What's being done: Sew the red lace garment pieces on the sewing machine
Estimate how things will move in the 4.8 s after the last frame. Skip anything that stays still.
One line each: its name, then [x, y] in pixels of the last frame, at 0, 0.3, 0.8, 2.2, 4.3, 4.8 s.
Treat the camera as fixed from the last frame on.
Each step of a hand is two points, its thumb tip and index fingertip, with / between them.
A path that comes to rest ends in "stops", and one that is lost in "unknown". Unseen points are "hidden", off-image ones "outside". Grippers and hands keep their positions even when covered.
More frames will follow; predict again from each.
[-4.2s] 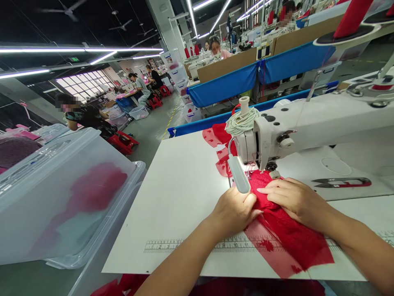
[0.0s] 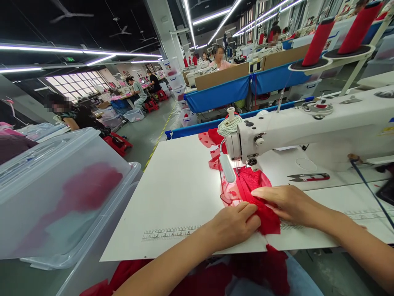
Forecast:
red lace garment piece: [254, 196] [248, 194] [249, 193] [247, 193] [257, 177] [257, 178]
left hand: [249, 214]/[248, 223] [243, 210]/[244, 219] [242, 215]/[250, 219] [233, 205]/[244, 203] [248, 183]/[236, 182] [246, 186]/[235, 184]
right hand: [269, 201]/[254, 200] [262, 199]/[256, 203] [264, 204]/[250, 197] [269, 189]/[254, 183] [257, 174]/[256, 175] [258, 172]/[253, 172]

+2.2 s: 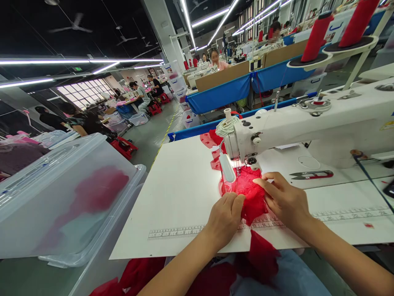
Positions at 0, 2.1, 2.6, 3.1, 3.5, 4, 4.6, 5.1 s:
red lace garment piece: [247, 192] [257, 177] [257, 177] [256, 180] [252, 193] stops
left hand: [233, 205]/[245, 203] [248, 183]/[236, 182] [247, 186]/[236, 184] [235, 182]/[231, 187] [235, 185]/[237, 194] [236, 187]/[240, 187] [234, 189]/[242, 184] [235, 185]/[241, 183]
right hand: [269, 188]/[254, 183] [257, 174]/[256, 174] [257, 172]/[253, 171] [259, 176]/[252, 173] [256, 184]/[252, 190] [255, 182]/[255, 191] [258, 184]/[258, 191] [258, 183]/[257, 189]

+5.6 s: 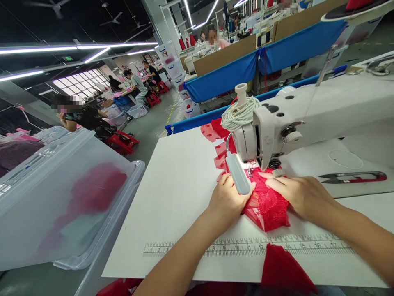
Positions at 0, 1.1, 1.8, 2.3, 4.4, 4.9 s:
red lace garment piece: [266, 201] [270, 206] [272, 206] [268, 201] [265, 189] [265, 185]
left hand: [248, 189]/[253, 184] [249, 202]/[258, 197] [247, 201]/[261, 194] [246, 194]/[258, 186] [243, 192]/[238, 193] [259, 194]/[248, 196]
right hand: [281, 188]/[274, 192] [279, 190]/[269, 195] [279, 188]/[270, 195] [280, 186]/[272, 194] [267, 192]/[260, 186] [276, 187]/[269, 189]

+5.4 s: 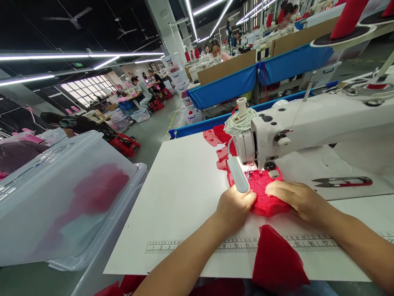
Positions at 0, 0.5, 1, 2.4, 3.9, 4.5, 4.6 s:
left hand: [246, 198]/[252, 203] [277, 228]/[259, 200] [274, 231]/[260, 196] [271, 224]/[253, 188] [276, 230]/[254, 191] stops

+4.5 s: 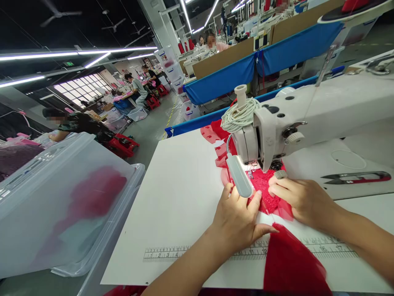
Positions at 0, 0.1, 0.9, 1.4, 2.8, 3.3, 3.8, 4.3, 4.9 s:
red lace garment piece: [266, 191] [266, 190] [263, 187] [263, 180] [263, 185] [262, 185] [261, 182] stops
red mesh garment piece: [293, 263] [293, 263] [293, 263] [293, 263] [293, 263] [293, 263] [293, 263] [282, 257] [280, 255]
left hand: [284, 235]/[258, 191] [283, 233]/[259, 190] [260, 208]/[253, 195] [245, 183]/[256, 183] [277, 220]/[262, 200] [278, 223]/[261, 196] [276, 217]/[258, 192] [288, 235]/[256, 190] [289, 234]/[258, 189]
right hand: [291, 193]/[276, 199] [290, 193]/[276, 198] [287, 196]/[271, 195] [266, 188]/[265, 192] [297, 197]/[272, 196] [296, 198]/[272, 199] [294, 194]/[274, 198] [288, 188]/[273, 193] [286, 186]/[270, 189]

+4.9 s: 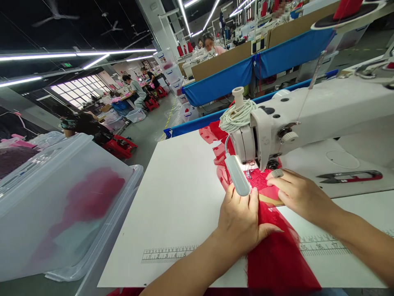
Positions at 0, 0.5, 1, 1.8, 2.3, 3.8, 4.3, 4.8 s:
red lace garment piece: [259, 179] [257, 177] [253, 171] [251, 172] [248, 169] [221, 156] [221, 152] [211, 184]
red mesh garment piece: [277, 252] [276, 250] [273, 245] [273, 247] [273, 246] [251, 188] stops
left hand: [286, 232]/[256, 189] [280, 222]/[252, 185] [282, 225]/[254, 185] [280, 219]/[255, 183] [275, 214]/[255, 187] [222, 154]/[224, 145] [218, 143]/[214, 136] [204, 202]/[198, 200]
right hand: [283, 185]/[268, 188] [278, 181]/[271, 191] [278, 194]/[257, 191] [274, 190]/[258, 188] [275, 189]/[257, 187] unknown

